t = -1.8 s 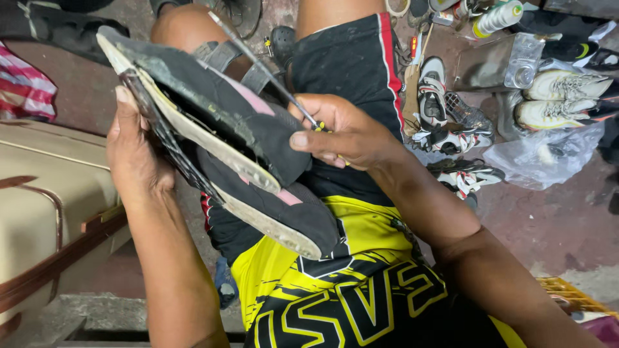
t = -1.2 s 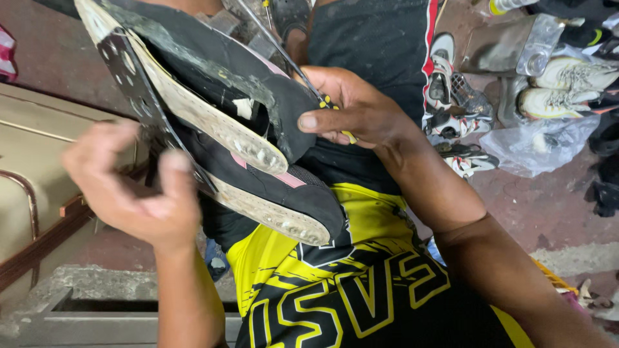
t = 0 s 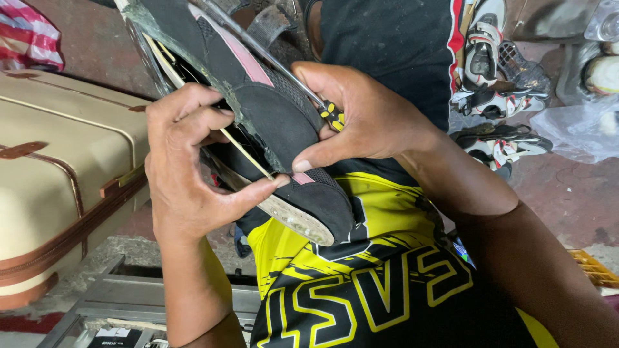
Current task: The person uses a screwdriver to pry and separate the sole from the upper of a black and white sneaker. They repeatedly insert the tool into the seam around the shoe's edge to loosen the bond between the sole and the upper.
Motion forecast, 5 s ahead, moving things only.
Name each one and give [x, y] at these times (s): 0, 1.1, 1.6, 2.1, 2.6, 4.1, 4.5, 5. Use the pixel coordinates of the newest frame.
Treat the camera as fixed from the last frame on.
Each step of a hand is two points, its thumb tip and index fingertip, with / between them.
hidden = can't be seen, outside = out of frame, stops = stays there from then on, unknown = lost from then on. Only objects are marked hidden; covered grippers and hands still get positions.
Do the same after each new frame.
pair of black and white sneakers joined by a metal plate: [242, 116] [238, 113] [229, 106] [220, 102] [206, 75] [214, 91] [216, 97] [229, 83]
screwdriver with yellow and black handle: [288, 75] [301, 64] [309, 64] [304, 55] [288, 40] [309, 39] [303, 40] [303, 43]
left hand: [284, 174]/[223, 117] [298, 179]/[210, 96] [291, 169]/[212, 88] [274, 152]/[201, 92] [249, 124]/[235, 91] [266, 130]/[253, 108] [265, 135]/[250, 113] [260, 131]/[252, 117]
right hand: [305, 168]/[283, 113] [303, 169]/[273, 90] [309, 153]/[289, 101] [313, 119]/[300, 107] [307, 107]/[295, 107] [300, 121]/[289, 98] [294, 121]/[277, 95] [297, 128]/[274, 101]

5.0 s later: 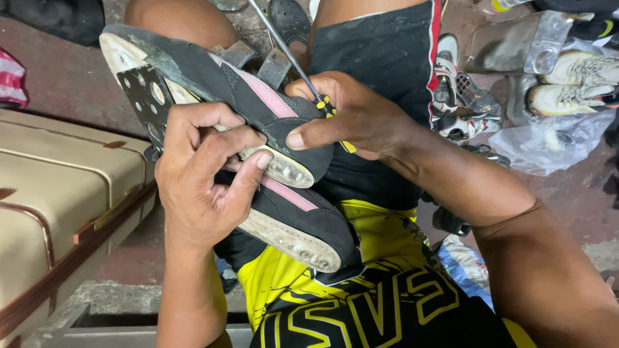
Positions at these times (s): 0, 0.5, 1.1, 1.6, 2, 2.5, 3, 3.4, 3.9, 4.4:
pair of black and white sneakers joined by a metal plate: [232, 106] [226, 117] [224, 139] [202, 130] [239, 152] [263, 146] [268, 142] [273, 126] [302, 95] [287, 83]
screwdriver with yellow and black handle: [300, 70] [297, 72] [306, 75] [322, 47] [417, 36] [328, 4] [332, 6] [439, 12] [402, 25] [390, 29]
left hand: [263, 150]/[256, 138] [264, 150]/[225, 129] [118, 111]/[88, 96] [59, 55]/[93, 22] [117, 50]/outside [190, 45]/[202, 11] [188, 37]/outside [239, 5]/outside outside [361, 127]/[323, 135]
right hand: [297, 146]/[272, 121] [298, 146]/[277, 114] [301, 106]/[302, 120] [329, 90]/[318, 113] [390, 64]/[351, 50] [308, 119]/[304, 75] [308, 114]/[299, 69] [400, 98]/[397, 80] [381, 83]/[393, 75] [374, 81]/[385, 75]

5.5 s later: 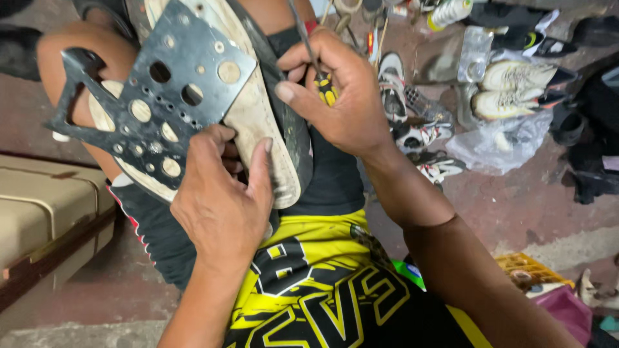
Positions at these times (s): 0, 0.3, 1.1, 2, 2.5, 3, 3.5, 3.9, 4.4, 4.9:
pair of black and white sneakers joined by a metal plate: [213, 102] [209, 94] [212, 104] [194, 110] [190, 112] [195, 118] [202, 112] [201, 111] [199, 110] [204, 112]
screwdriver with yellow and black handle: [311, 53] [322, 66] [310, 73] [296, 96] [301, 84] [285, 86] [295, 126] [298, 120] [304, 118] [304, 134]
left hand: [268, 145]/[229, 137] [261, 141]/[225, 132] [295, 154]/[231, 123] [276, 175]/[217, 156] [267, 172]/[222, 163] [263, 179]/[229, 174] [260, 172]/[237, 169] [264, 169]/[233, 164] [267, 167]/[234, 165] [253, 192]/[227, 171]
right hand: [285, 93]/[294, 76] [293, 116]/[306, 101] [282, 121]/[298, 119] [289, 173]/[281, 144] [287, 173]/[296, 151] [280, 163]/[277, 133] [288, 169]/[269, 127] [288, 163]/[276, 126] [289, 165]/[288, 141] [289, 171]/[282, 130]

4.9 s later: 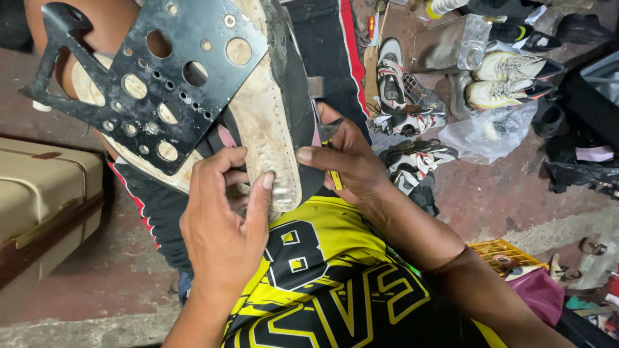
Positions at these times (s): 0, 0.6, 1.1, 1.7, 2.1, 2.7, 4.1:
pair of black and white sneakers joined by a metal plate: [215, 89] [210, 95] [192, 105] [184, 112] [130, 87] [182, 72] [196, 59]
screwdriver with yellow and black handle: [317, 116] [308, 102] [302, 124] [343, 37] outside [345, 14] [274, 171]
left hand: [268, 176]/[240, 152] [275, 178]/[239, 152] [303, 213]/[197, 144] [285, 220]/[196, 159] [194, 267]/[89, 147] [184, 195]/[141, 118] [222, 144]/[193, 97]
right hand: [302, 154]/[293, 112] [299, 152]/[287, 114] [306, 166]/[282, 144] [334, 64]/[315, 64] outside [313, 105]/[309, 53] [291, 140]/[280, 126]

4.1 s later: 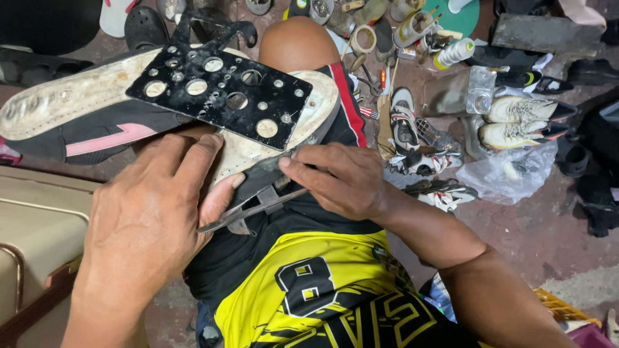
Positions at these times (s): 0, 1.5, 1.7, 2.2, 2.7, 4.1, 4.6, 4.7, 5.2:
pair of black and white sneakers joined by a metal plate: [218, 111] [219, 110] [222, 111] [218, 118] [219, 119] [220, 128] stops
screwdriver with yellow and black handle: [280, 200] [344, 153] [367, 158] [270, 171] [288, 134] [340, 195] [328, 195] [332, 195] [332, 191]
left hand: [235, 178]/[214, 141] [243, 176]/[220, 139] [242, 177]/[226, 137] [241, 188]/[238, 155] [270, 175]/[256, 172] [269, 173]/[257, 168] [272, 170]/[262, 167] [271, 169]/[261, 165] [268, 172]/[254, 166]
right hand: [296, 173]/[285, 162] [331, 179]/[329, 166] [349, 181]/[341, 167] [296, 180]/[291, 164] [309, 177]/[312, 150] [358, 210]/[346, 188] [359, 217]/[341, 190] [361, 219]/[342, 191] [361, 214]/[341, 186]

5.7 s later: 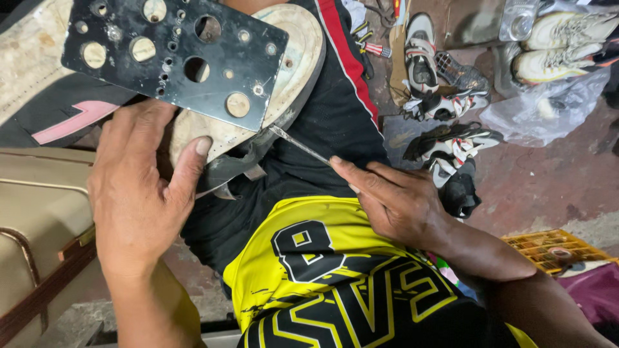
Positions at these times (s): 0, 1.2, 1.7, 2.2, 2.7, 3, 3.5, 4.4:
pair of black and white sneakers joined by a metal plate: [193, 97] [204, 120] [209, 120] [205, 120] [205, 116] [201, 121] [190, 123] [193, 129]
screwdriver with yellow and black handle: [327, 162] [338, 153] [343, 159] [358, 160] [345, 160] [343, 161] [349, 160] [339, 165]
left hand: [206, 140]/[169, 107] [253, 172]/[208, 129] [265, 171]/[220, 139] [254, 172]/[213, 126] [252, 169]/[209, 122] [242, 162]/[204, 154] [290, 162]/[269, 152] [280, 153]/[262, 144]
right hand: [362, 188]/[338, 158] [374, 175]/[343, 147] [363, 176]/[336, 143] [393, 188]/[366, 158] [366, 180]/[340, 151] [362, 176]/[339, 150] [367, 177]/[348, 149] [362, 180]/[340, 155]

